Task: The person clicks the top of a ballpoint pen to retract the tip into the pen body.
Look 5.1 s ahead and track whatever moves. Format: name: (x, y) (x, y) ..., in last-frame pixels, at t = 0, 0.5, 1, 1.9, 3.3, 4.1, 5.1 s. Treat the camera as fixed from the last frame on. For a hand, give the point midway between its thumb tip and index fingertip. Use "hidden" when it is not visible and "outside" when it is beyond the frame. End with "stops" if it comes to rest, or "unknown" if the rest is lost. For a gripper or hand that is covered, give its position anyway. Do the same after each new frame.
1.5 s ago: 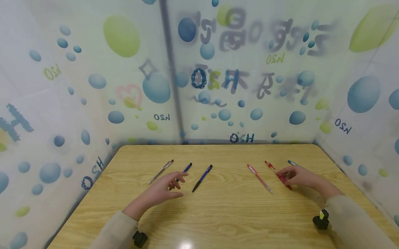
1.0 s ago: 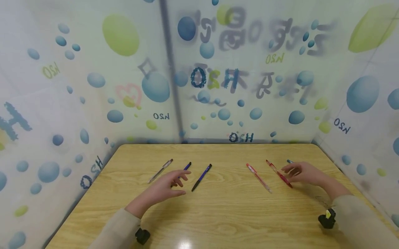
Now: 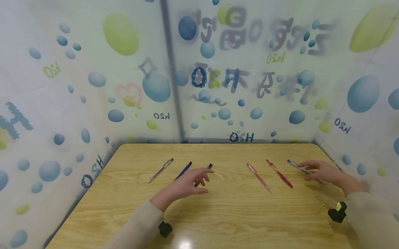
clear ballpoint pen with light blue top: (304, 171) (304, 171) (303, 170) (302, 175) (265, 170) (236, 170) (230, 164)
left hand: (208, 181) (215, 182) (225, 182) (233, 181) (227, 158) (231, 154) (229, 147)
right hand: (297, 173) (300, 177) (301, 178) (300, 178) (257, 169) (236, 177) (229, 175)

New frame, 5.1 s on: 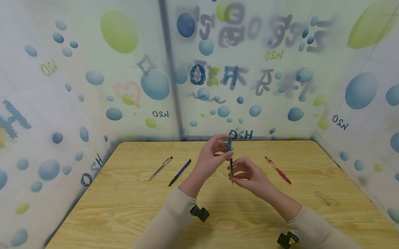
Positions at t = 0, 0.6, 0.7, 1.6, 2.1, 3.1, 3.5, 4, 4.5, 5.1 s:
clear ballpoint pen with light blue top: (231, 162) (229, 162) (229, 162) (229, 163) (229, 163) (228, 162) (230, 163) (235, 166) (253, 163) (274, 161)
left hand: (228, 144) (227, 144) (227, 145) (228, 147) (227, 147) (226, 147) (227, 149) (218, 153) (205, 160) (188, 166)
right hand: (229, 173) (227, 174) (227, 175) (227, 175) (227, 176) (227, 179) (228, 179) (233, 178) (251, 173) (273, 169)

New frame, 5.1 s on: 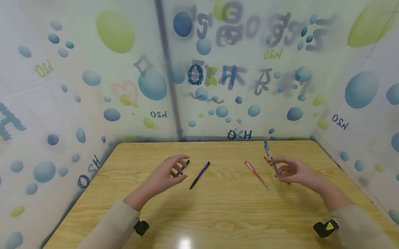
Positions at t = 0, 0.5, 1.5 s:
clear ballpoint pen with light blue top: (272, 161) (287, 163) (294, 166)
left hand: (185, 167) (172, 172) (166, 175)
right hand: (271, 170) (286, 171) (295, 172)

